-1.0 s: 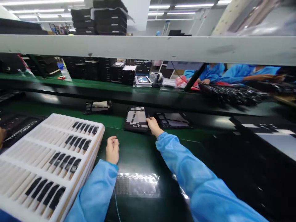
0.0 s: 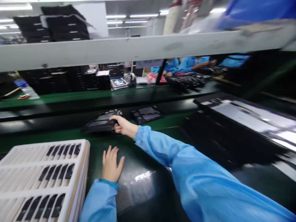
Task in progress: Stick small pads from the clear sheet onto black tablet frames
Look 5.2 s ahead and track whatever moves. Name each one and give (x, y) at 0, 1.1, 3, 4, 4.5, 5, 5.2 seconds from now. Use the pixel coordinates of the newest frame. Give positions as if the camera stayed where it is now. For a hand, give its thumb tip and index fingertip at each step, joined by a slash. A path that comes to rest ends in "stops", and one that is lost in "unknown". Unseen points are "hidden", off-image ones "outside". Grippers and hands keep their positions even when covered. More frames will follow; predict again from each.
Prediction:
black tweezers: hidden (166, 120) (200, 184) (146, 175) (177, 210) (143, 179) (142, 178)
clear sheet of small pads: (135, 190) (135, 190) (135, 190) (143, 198) (148, 191) (145, 197) (145, 197)
left hand: (124, 158)/(119, 150) (123, 157)/(118, 149) (135, 191)/(131, 192) (133, 189)/(126, 189) (133, 192)/(125, 188) (134, 190)/(127, 191) (135, 190)/(126, 189)
right hand: (110, 112)/(112, 111) (158, 120)/(160, 119) outside (143, 188)/(142, 185) (167, 215)/(164, 207) (139, 193)/(138, 187) (137, 192)/(137, 187)

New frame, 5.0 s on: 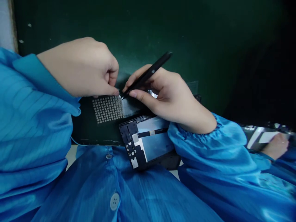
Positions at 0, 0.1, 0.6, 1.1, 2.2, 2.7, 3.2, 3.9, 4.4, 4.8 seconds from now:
black tweezers: (147, 75) (147, 72) (190, 86) (187, 130) (219, 71) (226, 113) (166, 75) (189, 67) (238, 109) (220, 80)
clear sheet of small pads: (141, 103) (141, 103) (141, 101) (147, 99) (147, 101) (149, 100) (151, 100) (145, 101) (146, 101) (148, 101)
left hand: (115, 90)/(104, 87) (117, 90)/(103, 86) (113, 89)/(101, 83) (117, 91)/(96, 78) (115, 89)/(101, 82) unknown
right hand: (125, 94)/(127, 86) (123, 92)/(124, 86) (153, 100)/(155, 93) (159, 126)/(167, 119) (180, 82)/(186, 78) (195, 108)/(203, 103) (139, 101)/(140, 96) (163, 85)/(166, 82) (205, 102)/(207, 101) (167, 99)/(168, 94)

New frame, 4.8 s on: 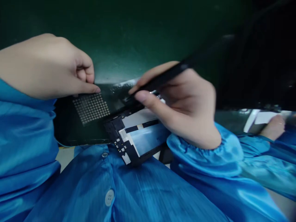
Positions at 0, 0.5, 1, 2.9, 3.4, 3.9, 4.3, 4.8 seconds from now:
black tablet frame: (142, 129) (142, 129) hidden outside outside outside outside hidden
black tablet frame: hidden hidden hidden hidden hidden (175, 58) (133, 132) (133, 132)
black tweezers: (178, 69) (120, 80) (231, 126) hidden hidden outside (98, 47) (103, 66)
clear sheet of small pads: (124, 98) (124, 99) (120, 78) (120, 78) (120, 78) (120, 78) (116, 90) (110, 92)
right hand: (136, 94)/(138, 89) (104, 100)/(102, 96) (210, 122)/(211, 122) outside outside outside/(266, 127) (82, 79)/(89, 70) (89, 95)/(92, 85)

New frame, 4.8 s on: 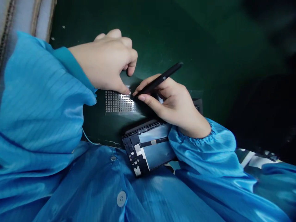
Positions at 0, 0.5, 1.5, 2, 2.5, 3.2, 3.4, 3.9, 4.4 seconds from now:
black tweezers: (157, 81) (194, 137) (164, 88) (194, 134) (185, 148) (166, 93) (163, 94) (222, 126) (199, 101)
left hand: (121, 92)/(129, 77) (128, 88)/(123, 71) (125, 93)/(124, 68) (152, 90)/(124, 70) (133, 96)/(122, 67) (143, 103)/(125, 70) (139, 100)/(126, 70) unknown
right hand: (135, 100)/(135, 92) (167, 131)/(173, 126) (136, 102)/(140, 96) (170, 129)/(177, 126) (153, 135)/(164, 128) (138, 106)/(140, 98) (137, 105)/(140, 100) (192, 120)/(197, 118) (159, 113)/(162, 105)

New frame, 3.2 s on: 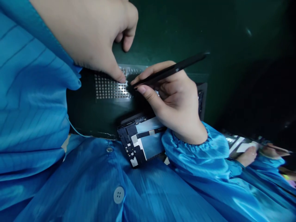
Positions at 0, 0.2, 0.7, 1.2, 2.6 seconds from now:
black tweezers: (170, 70) (167, 72) (232, 111) (213, 79) (237, 113)
left hand: (141, 83)/(117, 47) (135, 81)/(118, 47) unknown
right hand: (134, 90)/(137, 81) (133, 88)/(136, 83) (196, 106)/(203, 103) (160, 98)/(164, 88) (195, 106)/(203, 101)

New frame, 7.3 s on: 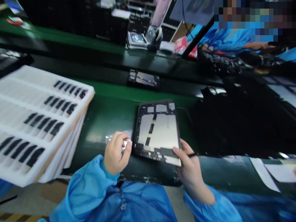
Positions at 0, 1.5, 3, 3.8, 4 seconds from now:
black tablet frame: (158, 133) (104, 88) hidden hidden hidden
black tablet frame: (144, 79) hidden (142, 155) stops
black tweezers: (191, 155) (181, 147) (146, 154) (146, 149) (146, 149)
right hand: (171, 146)/(170, 140) (171, 149)/(166, 150) (137, 158)/(135, 153) (137, 155)/(136, 150) (137, 154)/(136, 150)

